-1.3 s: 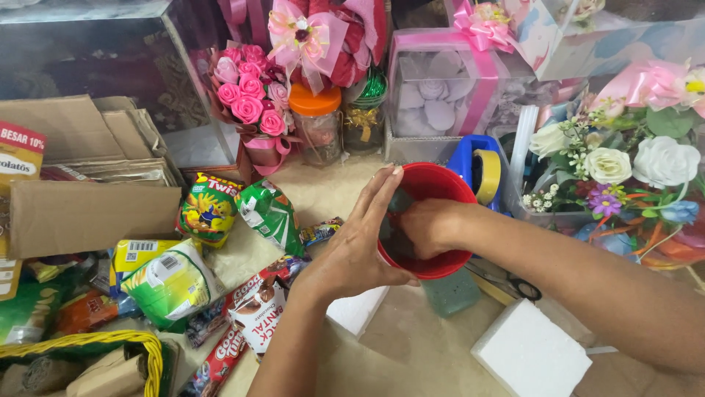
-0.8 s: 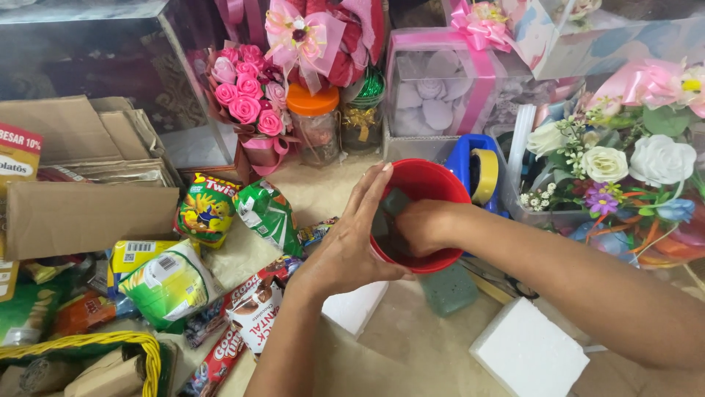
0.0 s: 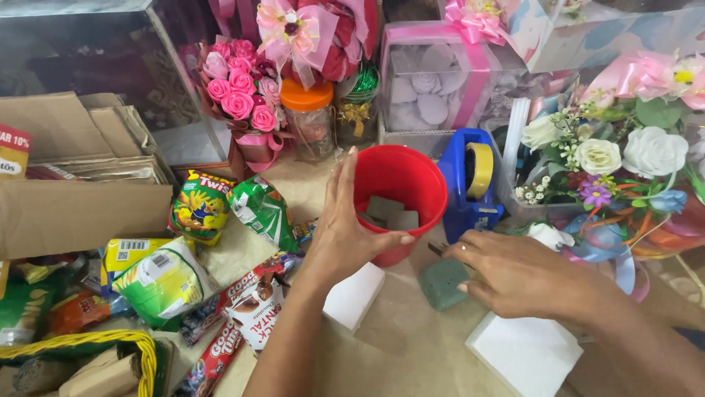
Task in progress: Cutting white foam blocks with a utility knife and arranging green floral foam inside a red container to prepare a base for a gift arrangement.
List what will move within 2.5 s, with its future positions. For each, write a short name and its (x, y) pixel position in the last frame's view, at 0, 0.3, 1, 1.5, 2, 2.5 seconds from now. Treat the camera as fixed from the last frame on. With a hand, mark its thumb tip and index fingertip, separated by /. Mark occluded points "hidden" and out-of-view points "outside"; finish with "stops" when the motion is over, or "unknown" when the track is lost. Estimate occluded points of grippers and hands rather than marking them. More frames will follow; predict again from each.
green floral foam block: (444, 283) (442, 285) (441, 304) (422, 356) stops
large white foam block: (524, 352) (524, 352) (524, 352) (524, 352) (550, 371) (541, 360)
small white foam block: (354, 296) (354, 296) (354, 296) (354, 296) (363, 288) (347, 277)
left hand: (410, 240)/(352, 150) (416, 232)/(346, 156) (422, 236)/(352, 156) (408, 224)/(339, 151) (382, 293)/(356, 233) (355, 316)/(336, 248)
right hand: (463, 289)/(449, 261) (457, 306)/(426, 254) (454, 330)/(428, 280) (424, 388)/(415, 313) (488, 351)/(495, 286) (498, 390)/(518, 308)

